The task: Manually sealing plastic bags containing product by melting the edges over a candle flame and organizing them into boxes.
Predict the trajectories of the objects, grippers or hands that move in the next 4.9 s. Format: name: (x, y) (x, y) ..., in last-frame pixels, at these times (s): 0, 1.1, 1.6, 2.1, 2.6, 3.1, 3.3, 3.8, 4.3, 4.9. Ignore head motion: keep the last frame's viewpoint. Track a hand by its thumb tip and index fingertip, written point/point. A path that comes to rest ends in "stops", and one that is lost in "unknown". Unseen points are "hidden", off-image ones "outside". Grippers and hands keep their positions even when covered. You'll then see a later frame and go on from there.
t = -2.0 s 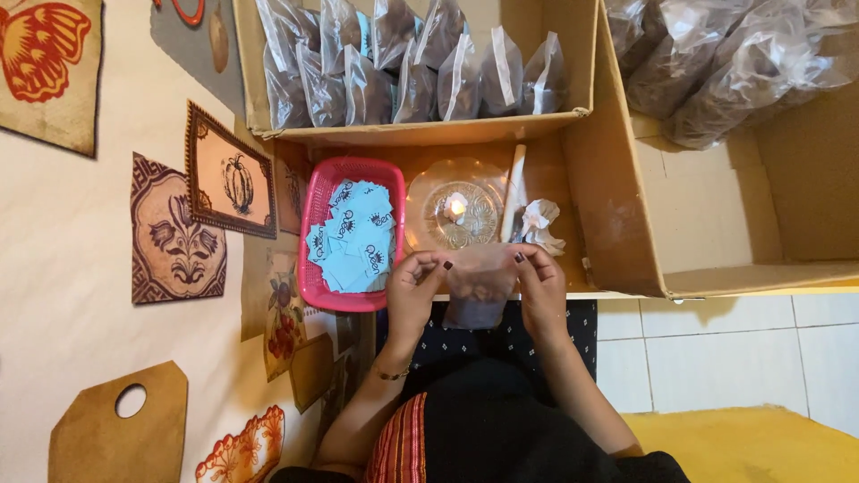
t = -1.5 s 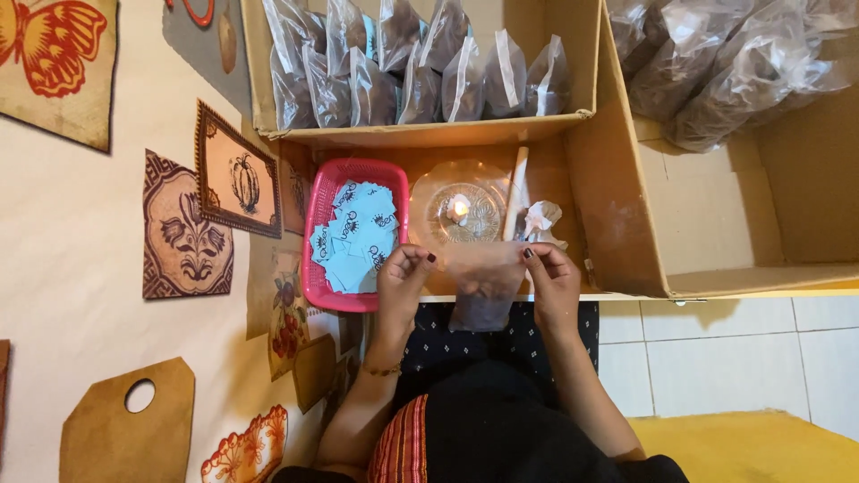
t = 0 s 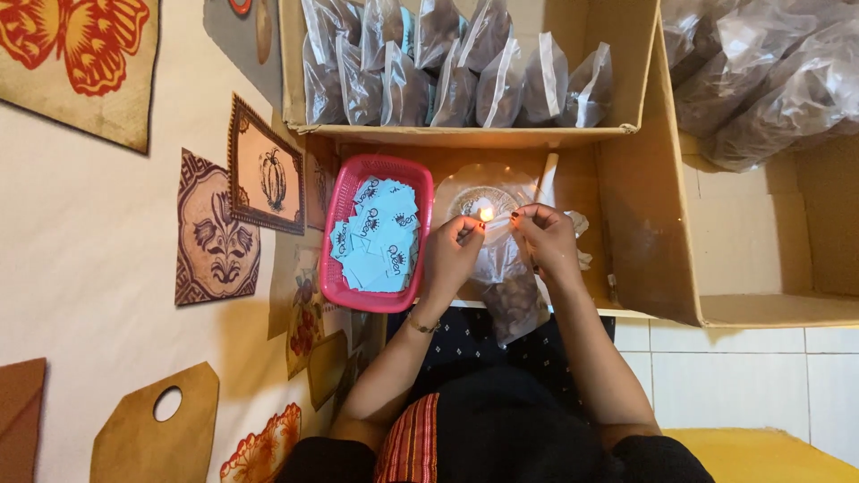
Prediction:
clear plastic bag of brown snacks: (510, 286) (511, 285) (508, 285) (507, 287) (499, 296) (525, 312) (526, 316) (528, 320) (524, 315) (519, 308)
left hand: (482, 232)/(484, 235) (478, 228)/(478, 232) (475, 231)/(477, 235) (469, 237)/(472, 240) (466, 264)/(471, 264) (506, 294)/(504, 299) (506, 299)/(506, 305) (508, 308)/(507, 310) stops
right hand: (514, 222)/(513, 216) (508, 219)/(509, 213) (502, 221)/(503, 215) (498, 225)/(496, 220) (502, 243)/(498, 245) (520, 281)/(524, 281) (526, 278)/(530, 281) (530, 307)/(551, 249) (529, 275)/(555, 236) (539, 253)/(567, 215)

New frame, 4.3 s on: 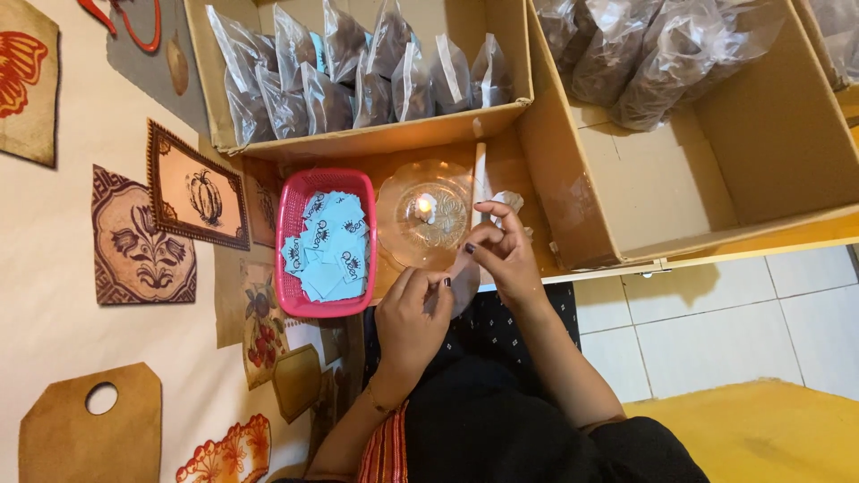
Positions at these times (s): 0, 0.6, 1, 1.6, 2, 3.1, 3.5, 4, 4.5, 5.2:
clear plastic bag of brown snacks: (463, 284) (458, 280) (455, 280) (453, 278) (454, 274) (460, 267) stops
left hand: (444, 281)/(444, 284) (439, 283)/(439, 286) (436, 280)/(437, 281) (433, 278)/(434, 276) (436, 276)/(438, 275) (413, 230)/(417, 231) (419, 219)/(421, 221) (409, 224)/(414, 226) (403, 232)/(407, 233) (414, 222)/(418, 229)
right hand: (463, 249)/(480, 208) (470, 227)/(489, 189) (450, 249)/(460, 198) (461, 231)/(452, 228) (470, 226)/(455, 227) (455, 210)/(451, 206) (463, 202)/(461, 197) (460, 202)/(455, 200) (446, 207)/(442, 204) (459, 203)/(456, 206)

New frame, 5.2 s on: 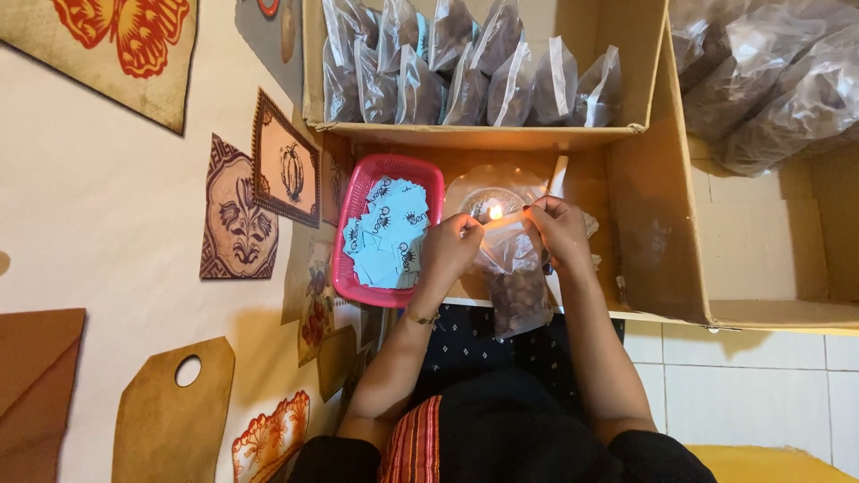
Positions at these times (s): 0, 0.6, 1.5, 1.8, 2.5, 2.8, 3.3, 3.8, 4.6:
clear plastic bag of brown snacks: (515, 278) (516, 279) (512, 295) (512, 292) (518, 284) (521, 281) (518, 282) (510, 285) (514, 301)
left hand: (483, 230)/(484, 237) (476, 235)/(478, 238) (505, 258)/(502, 250) (467, 258)/(465, 254) (495, 233)/(492, 233) (495, 227)/(491, 229) (487, 231)/(485, 231) (475, 244)/(474, 244) (500, 279)/(498, 278)
right hand: (530, 217)/(527, 219) (526, 215)/(521, 217) (519, 250)/(518, 251) (536, 244)/(534, 248) (530, 221)/(526, 220) (530, 213)/(528, 209) (521, 215)/(518, 212) (511, 228)/(511, 227) (523, 268)/(523, 268)

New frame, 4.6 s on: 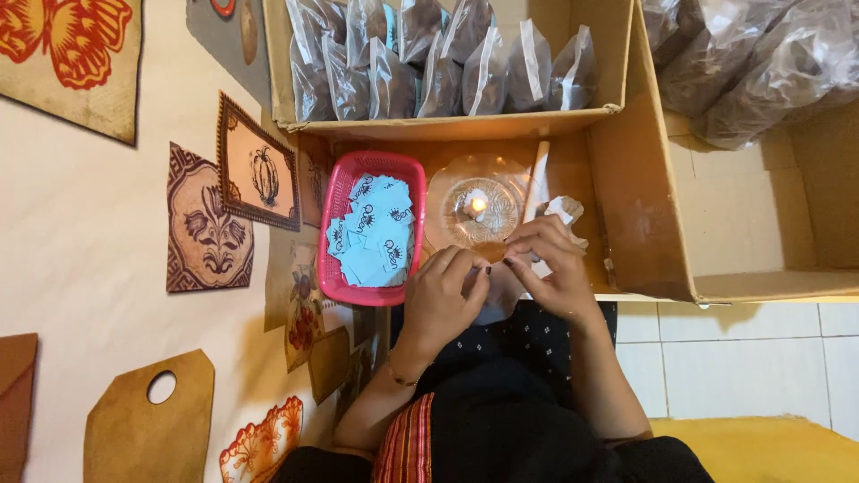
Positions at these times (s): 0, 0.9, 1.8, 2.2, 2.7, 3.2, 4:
left hand: (483, 270)/(481, 269) (478, 271)/(477, 268) (482, 265)/(483, 265) (490, 266)/(490, 268) (490, 269)/(489, 271) (484, 273)/(477, 272) (467, 244)/(471, 227)
right hand: (505, 257)/(505, 257) (526, 248)/(552, 210) (529, 245)/(543, 212) (512, 258)/(519, 228) (517, 268)/(515, 233) (530, 253)/(524, 260) (534, 230)/(530, 228)

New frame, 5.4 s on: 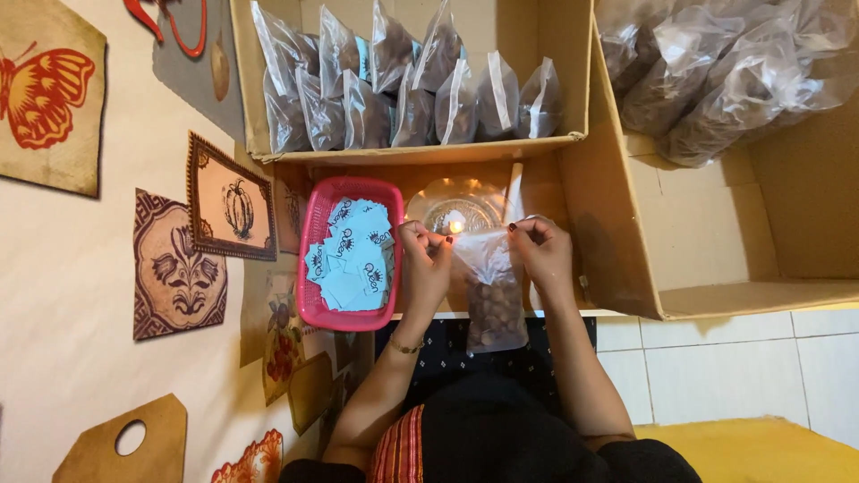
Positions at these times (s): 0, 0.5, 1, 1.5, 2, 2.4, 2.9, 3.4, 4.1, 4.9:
clear plastic bag of brown snacks: (491, 293) (488, 291) (483, 291) (469, 294) (459, 295) (471, 306) (474, 300) (482, 293) stops
left hand: (445, 243)/(427, 231) (440, 241)/(422, 229) (431, 246)/(414, 235) (417, 254)/(396, 243) (413, 263)/(412, 251) (460, 272)/(455, 268) (382, 275)/(381, 270) (437, 261)/(441, 255) (445, 242)/(449, 242) (451, 237)/(454, 238)
right hand: (509, 232)/(510, 228) (508, 226)/(505, 222) (497, 228)/(494, 223) (481, 233)/(478, 228) (481, 247)/(480, 247) (481, 265)/(481, 265) (498, 254)/(497, 253) (509, 238)/(509, 238) (514, 232)/(513, 231) (520, 232)/(519, 228)

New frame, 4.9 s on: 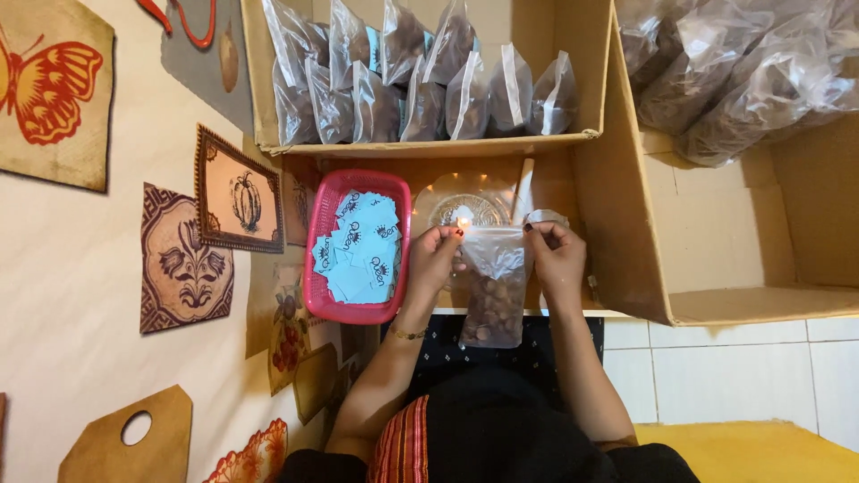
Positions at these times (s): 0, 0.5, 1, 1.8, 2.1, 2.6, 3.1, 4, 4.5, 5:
clear plastic bag of brown snacks: (493, 287) (493, 288) (487, 287) (489, 299) (495, 296) (507, 298) stops
left hand: (459, 234)/(461, 235) (461, 234)/(462, 236) (446, 244)/(446, 243) (459, 264)/(457, 262) (394, 263)/(394, 261) (464, 272)/(453, 249) (468, 283)/(476, 283) (471, 293)/(476, 290) (470, 290)/(474, 278) (476, 298)/(481, 280)
right hand: (529, 230)/(528, 227) (529, 232)/(527, 228) (518, 231)/(516, 226) (511, 257)/(510, 256) (526, 251)/(525, 250) (537, 257)/(536, 257) (554, 276)/(562, 275) (550, 290)/(554, 289) (548, 288)/(567, 277) (544, 289)/(552, 284)

